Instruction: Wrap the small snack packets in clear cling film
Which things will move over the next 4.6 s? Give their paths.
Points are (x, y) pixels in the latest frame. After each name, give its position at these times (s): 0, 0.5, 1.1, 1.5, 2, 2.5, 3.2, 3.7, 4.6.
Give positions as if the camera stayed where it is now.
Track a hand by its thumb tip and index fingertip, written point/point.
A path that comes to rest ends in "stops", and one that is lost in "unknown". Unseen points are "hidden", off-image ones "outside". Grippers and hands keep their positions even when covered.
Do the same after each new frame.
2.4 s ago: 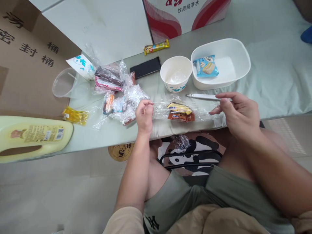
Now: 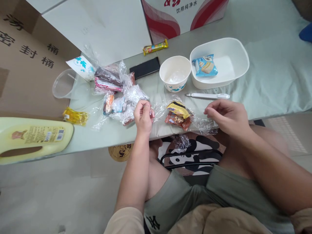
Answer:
clear cling film sheet: (183, 117) (186, 114) (186, 124) (190, 127) (190, 127) (191, 125) (189, 119) (187, 121) (186, 113)
left hand: (148, 100)/(150, 108) (146, 102)/(151, 113) (145, 103)/(150, 108) (154, 116)/(153, 106) (145, 102)/(147, 109) (164, 107)/(161, 106) (151, 97)/(149, 105) (151, 97)/(150, 105) (147, 98)/(147, 104)
right hand: (204, 109)/(207, 113) (218, 102)/(218, 104) (214, 128)/(204, 134) (211, 105)/(207, 94) (209, 108)/(206, 109) (208, 104)/(205, 98) (212, 89)/(219, 94) (207, 97)/(206, 88) (214, 93)/(219, 75)

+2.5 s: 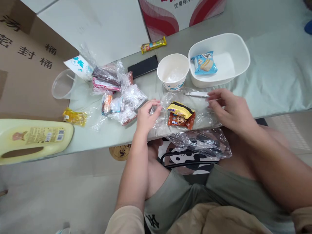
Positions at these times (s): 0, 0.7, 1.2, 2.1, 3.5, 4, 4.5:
clear cling film sheet: (189, 125) (187, 119) (185, 121) (184, 113) (185, 112) (187, 112) (182, 114)
yellow and brown snack packets: (181, 115) (181, 115) (181, 115) (181, 115) (181, 115) (181, 115) (175, 118)
left hand: (162, 107)/(159, 105) (149, 97)/(147, 105) (149, 97)/(147, 105) (145, 98)/(145, 104) (144, 95)/(144, 105) (144, 95)/(144, 105) (143, 93)/(143, 104)
right hand: (207, 104)/(204, 97) (211, 88)/(217, 92) (205, 96)/(204, 87) (213, 92)/(218, 73) (220, 91)/(228, 83) (220, 96)/(220, 83) (180, 123)/(171, 110)

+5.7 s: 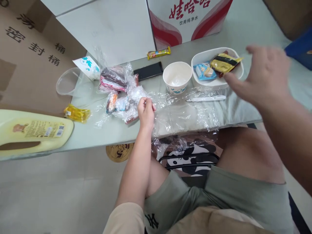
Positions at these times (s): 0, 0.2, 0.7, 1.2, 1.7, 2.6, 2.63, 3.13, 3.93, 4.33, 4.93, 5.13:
clear cling film sheet: (184, 119) (183, 120) (185, 121) (183, 121) (185, 126) (188, 124) (190, 124) (195, 123) (210, 172) (213, 188) (201, 197) (237, 188)
left hand: (150, 97)/(150, 104) (151, 97)/(150, 104) (147, 93)/(146, 103) (141, 95)/(140, 103) (153, 102)/(154, 111) (147, 100)/(151, 105) (148, 102)/(151, 105) (165, 130)/(159, 120) (168, 186)/(167, 180) (176, 198)/(179, 194) (170, 219)/(160, 204) outside/(179, 183)
right hand: (222, 78)/(238, 55) (209, 107)/(208, 97) (208, 108)/(211, 99) (203, 115)/(202, 101) (207, 113)/(204, 106) (214, 108)/(210, 99) (214, 107)/(210, 99) (224, 105)/(221, 95) (258, 185)/(254, 170) (256, 199)/(248, 192) (215, 206)/(215, 211) (246, 218)/(247, 222)

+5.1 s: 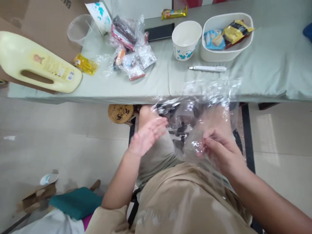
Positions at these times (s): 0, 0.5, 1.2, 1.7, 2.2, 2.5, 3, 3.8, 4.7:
clear cling film sheet: (202, 120) (194, 125) (184, 129) (184, 131) (185, 135) (191, 126) (184, 136) (181, 131) (181, 132)
left hand: (137, 133)/(161, 118) (184, 127)/(183, 131) (176, 126)/(166, 126) (175, 123)/(179, 129) (181, 127)/(181, 125) (183, 141)/(185, 131) (171, 123)/(174, 132) (173, 130)/(174, 121) (175, 136)/(174, 127)
right hand: (201, 136)/(202, 142) (199, 133)/(195, 135) (194, 131)/(189, 126) (192, 131)/(189, 124) (193, 130)/(189, 126) (207, 141)/(194, 127) (206, 125)/(196, 134) (183, 136)/(185, 137) (186, 136)/(188, 126)

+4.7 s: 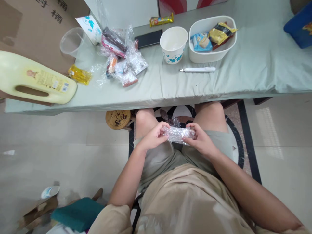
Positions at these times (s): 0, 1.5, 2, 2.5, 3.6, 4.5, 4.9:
clear cling film sheet: (178, 134) (160, 98) (180, 28) (179, 43) (175, 45) stops
film-wrapped white and maroon snack packet: (137, 63) (137, 63) (137, 63) (137, 63) (134, 37) (177, 118) (181, 131)
left hand: (171, 139)/(170, 130) (159, 98)/(155, 99) (172, 33)/(171, 28) (181, 37)/(178, 36) (123, 28)/(129, 32) (178, 125)/(166, 105) (184, 141)/(178, 118)
right hand: (182, 139)/(184, 128) (199, 122)/(193, 125) (193, 119)/(187, 121) (191, 118)/(184, 121) (189, 121)/(184, 123) (183, 136)/(192, 115) (186, 128)/(184, 119)

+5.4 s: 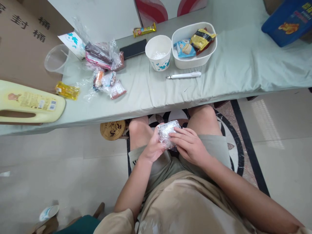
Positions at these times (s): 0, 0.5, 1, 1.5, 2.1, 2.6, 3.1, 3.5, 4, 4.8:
white utility knife: (184, 76) (184, 76) (179, 104) (168, 135) (185, 77) stops
film-wrapped white and maroon snack packet: (169, 133) (161, 132) (157, 127) (154, 127) (146, 130) (170, 135) (173, 139) (163, 139) (162, 136) (168, 136)
left hand: (167, 142)/(164, 125) (162, 136)/(155, 126) (159, 132)/(149, 124) (157, 133)/(145, 125) (142, 131)/(138, 124) (160, 136)/(160, 129) (152, 136)/(156, 134) (160, 139)/(165, 132) (150, 133)/(158, 131) (165, 150)/(168, 136)
right hand: (176, 144)/(167, 142) (186, 91)/(182, 83) (187, 108)/(187, 118) (175, 140)/(172, 143) (192, 85)/(192, 78) (172, 135)/(176, 126) unknown

